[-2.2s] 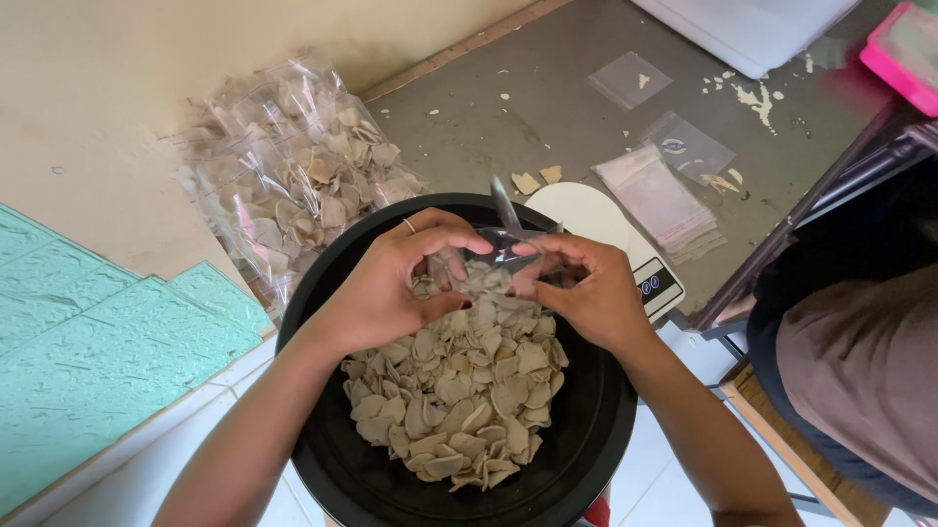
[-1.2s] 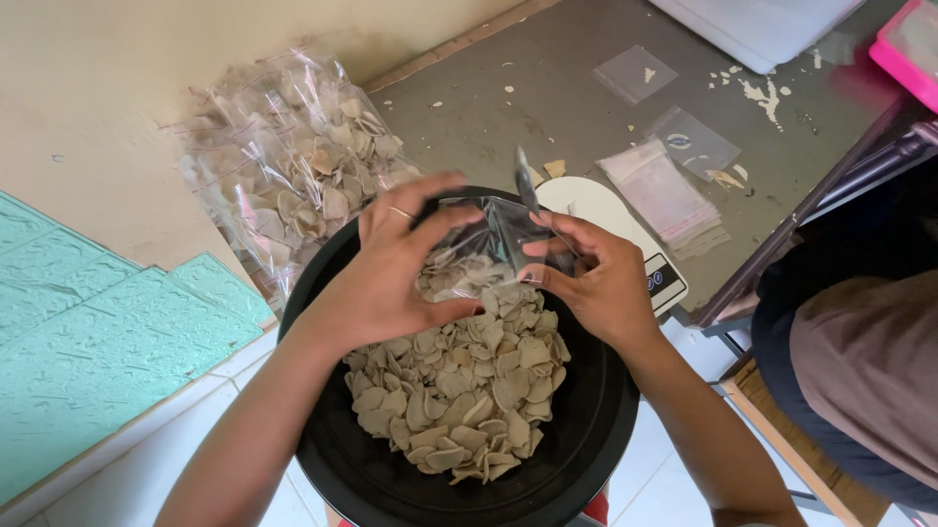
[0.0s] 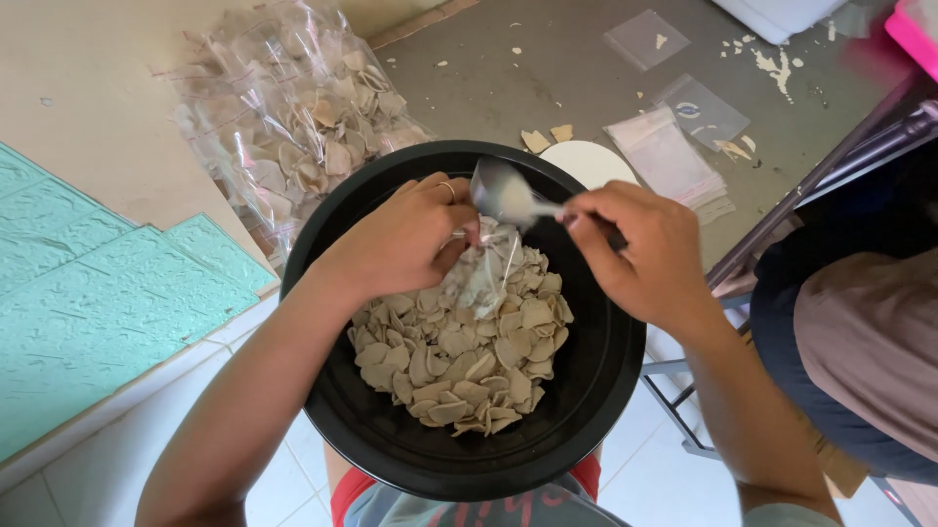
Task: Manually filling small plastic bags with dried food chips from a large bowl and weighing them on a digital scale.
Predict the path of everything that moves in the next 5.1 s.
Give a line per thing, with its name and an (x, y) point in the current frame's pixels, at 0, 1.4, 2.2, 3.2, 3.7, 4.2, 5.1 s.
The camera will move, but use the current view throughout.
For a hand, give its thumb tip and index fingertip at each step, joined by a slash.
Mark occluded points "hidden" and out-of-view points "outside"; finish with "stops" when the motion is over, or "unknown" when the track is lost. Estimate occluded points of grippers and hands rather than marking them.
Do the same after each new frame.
small clear plastic bag: (488, 263) (471, 250) (462, 264) (469, 216) (477, 221) stops
metal spoon: (536, 205) (541, 344) (546, 216) (539, 284) (515, 318) (512, 325) (510, 351)
right hand: (566, 220)/(561, 223) (541, 343)/(549, 344) (563, 205)/(588, 211) (571, 276)/(584, 277) (518, 327)/(528, 323) (507, 339)/(516, 334) (508, 341)/(532, 331)

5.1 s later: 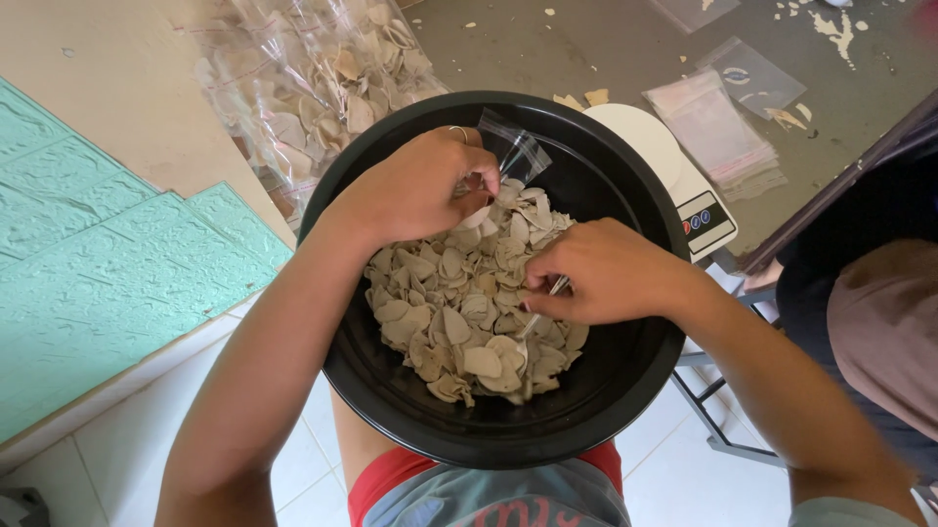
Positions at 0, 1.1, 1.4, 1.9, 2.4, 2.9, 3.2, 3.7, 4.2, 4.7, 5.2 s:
small clear plastic bag: (501, 179) (500, 201) (492, 190) (488, 180) (494, 180) (494, 184) (495, 181) (494, 184) (504, 199) (501, 204) (482, 196)
metal spoon: (533, 321) (548, 177) (573, 139) (519, 260) (517, 305) (523, 317) (525, 326) (542, 243) (568, 161) (572, 138) (546, 260)
left hand: (484, 201)/(489, 200) (493, 217)/(503, 214) (478, 201)/(488, 197) (478, 192)/(485, 191) (481, 196)/(491, 195) (483, 200)/(489, 198) (483, 201)/(488, 200) (477, 207)/(487, 204) (485, 220)/(499, 218) (487, 202)/(501, 203) (476, 194)/(484, 192)
right hand: (531, 309)/(557, 300) (568, 186)/(581, 180) (602, 144)/(638, 161) (545, 251)/(553, 250) (526, 297)/(536, 298) (526, 299)/(551, 296) (528, 314)/(551, 308) (560, 181)/(581, 219) (597, 160)/(621, 165) (624, 133)/(644, 138) (559, 244)/(582, 238)

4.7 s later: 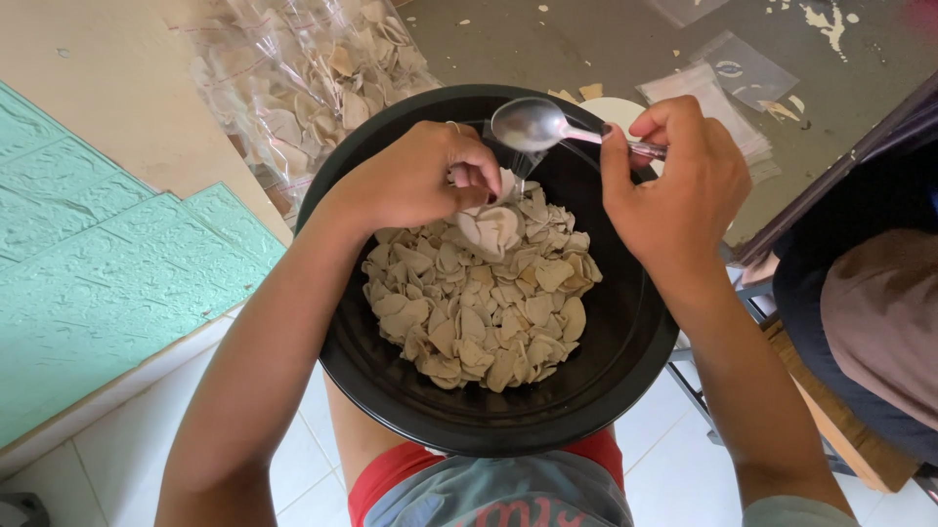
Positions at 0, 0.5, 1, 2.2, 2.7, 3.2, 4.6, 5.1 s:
small clear plastic bag: (498, 201) (480, 193) (483, 196) (487, 196) (487, 195) (506, 204) (487, 193) (487, 194)
metal spoon: (569, 133) (544, 257) (533, 297) (530, 302) (538, 246) (564, 158) (532, 294) (522, 304)
left hand: (485, 199)/(498, 200) (473, 191)/(481, 190) (475, 195)/(483, 194) (480, 202)/(486, 198) (477, 203)/(485, 200) (495, 214)/(505, 208) (478, 197)/(486, 196) (478, 197)/(486, 195)
right hand: (620, 128)/(640, 132) (557, 240)/(580, 234) (535, 294)/(558, 275) (528, 299)/(549, 289) (544, 200)/(582, 230) (584, 157)/(609, 160) (528, 301)/(547, 294) (517, 283)/(555, 282)

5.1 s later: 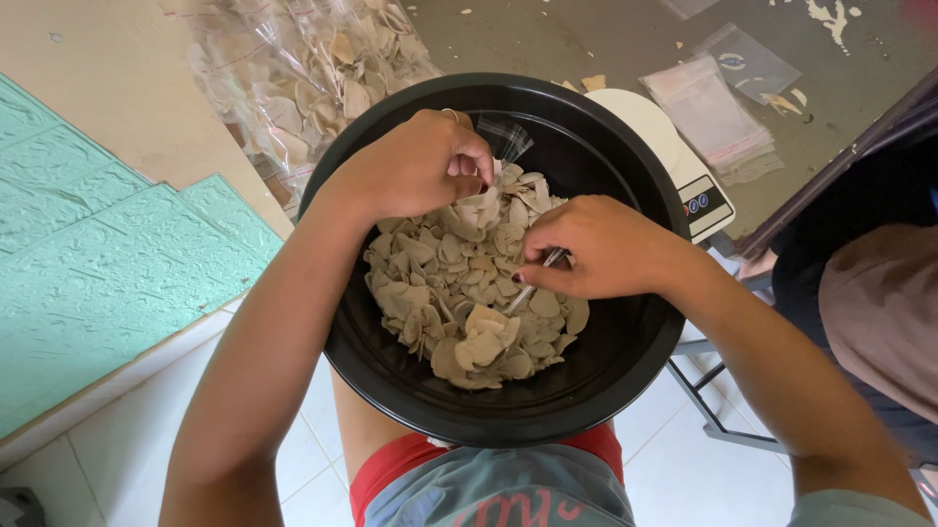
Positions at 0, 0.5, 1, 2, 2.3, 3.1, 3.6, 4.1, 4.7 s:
small clear plastic bag: (487, 186) (485, 184) (505, 208) (487, 183) (488, 183) (489, 183) (490, 183) (500, 191) (513, 198)
metal spoon: (522, 296) (565, 194) (560, 181) (530, 266) (525, 277) (536, 305) (538, 255) (567, 157) (549, 120)
left hand: (477, 189)/(486, 187) (477, 190)/(485, 189) (503, 214)/(514, 211) (478, 186)/(486, 185) (477, 187)/(485, 187) (480, 191)/(487, 191) (480, 190)/(484, 190) (490, 200)/(497, 198) (511, 187)/(527, 184)
right hand: (517, 275)/(555, 274) (587, 150)/(625, 188) (584, 154)/(614, 173) (543, 252)/(573, 236) (536, 263)/(564, 250) (529, 285)/(569, 272) (543, 213)/(587, 226) (586, 152)/(621, 161) (562, 152)/(577, 132)

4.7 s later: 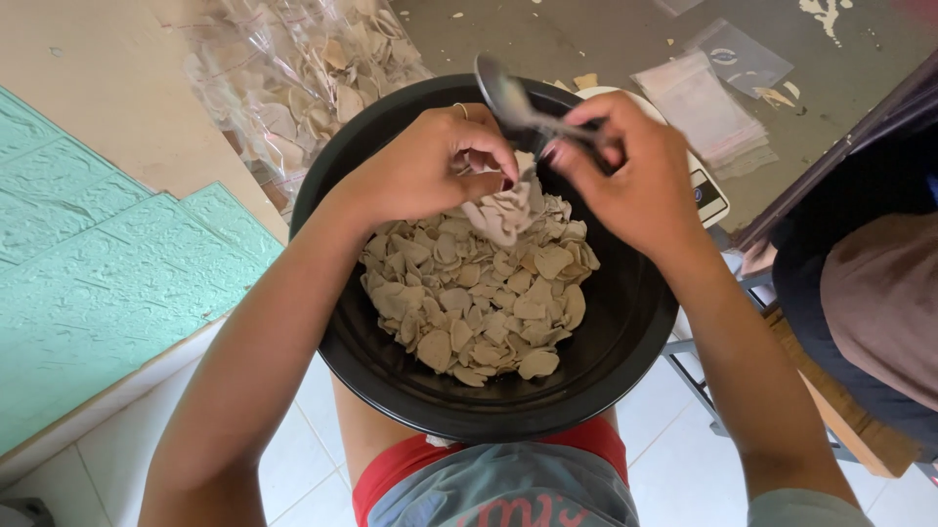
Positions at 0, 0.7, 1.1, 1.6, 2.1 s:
small clear plastic bag: (506, 198) (532, 153) (484, 95) (516, 118) (514, 111)
metal spoon: (539, 120) (536, 177) (686, 104) (626, 66) (630, 63)
left hand: (503, 187)/(519, 183) (539, 205)/(529, 114) (513, 171)/(505, 89) (549, 204)/(531, 108) (513, 189)/(521, 92)
right hand: (552, 151)/(567, 130) (544, 157)/(585, 137) (616, 106)/(565, 111) (552, 136)/(551, 126) (551, 133)/(546, 128)

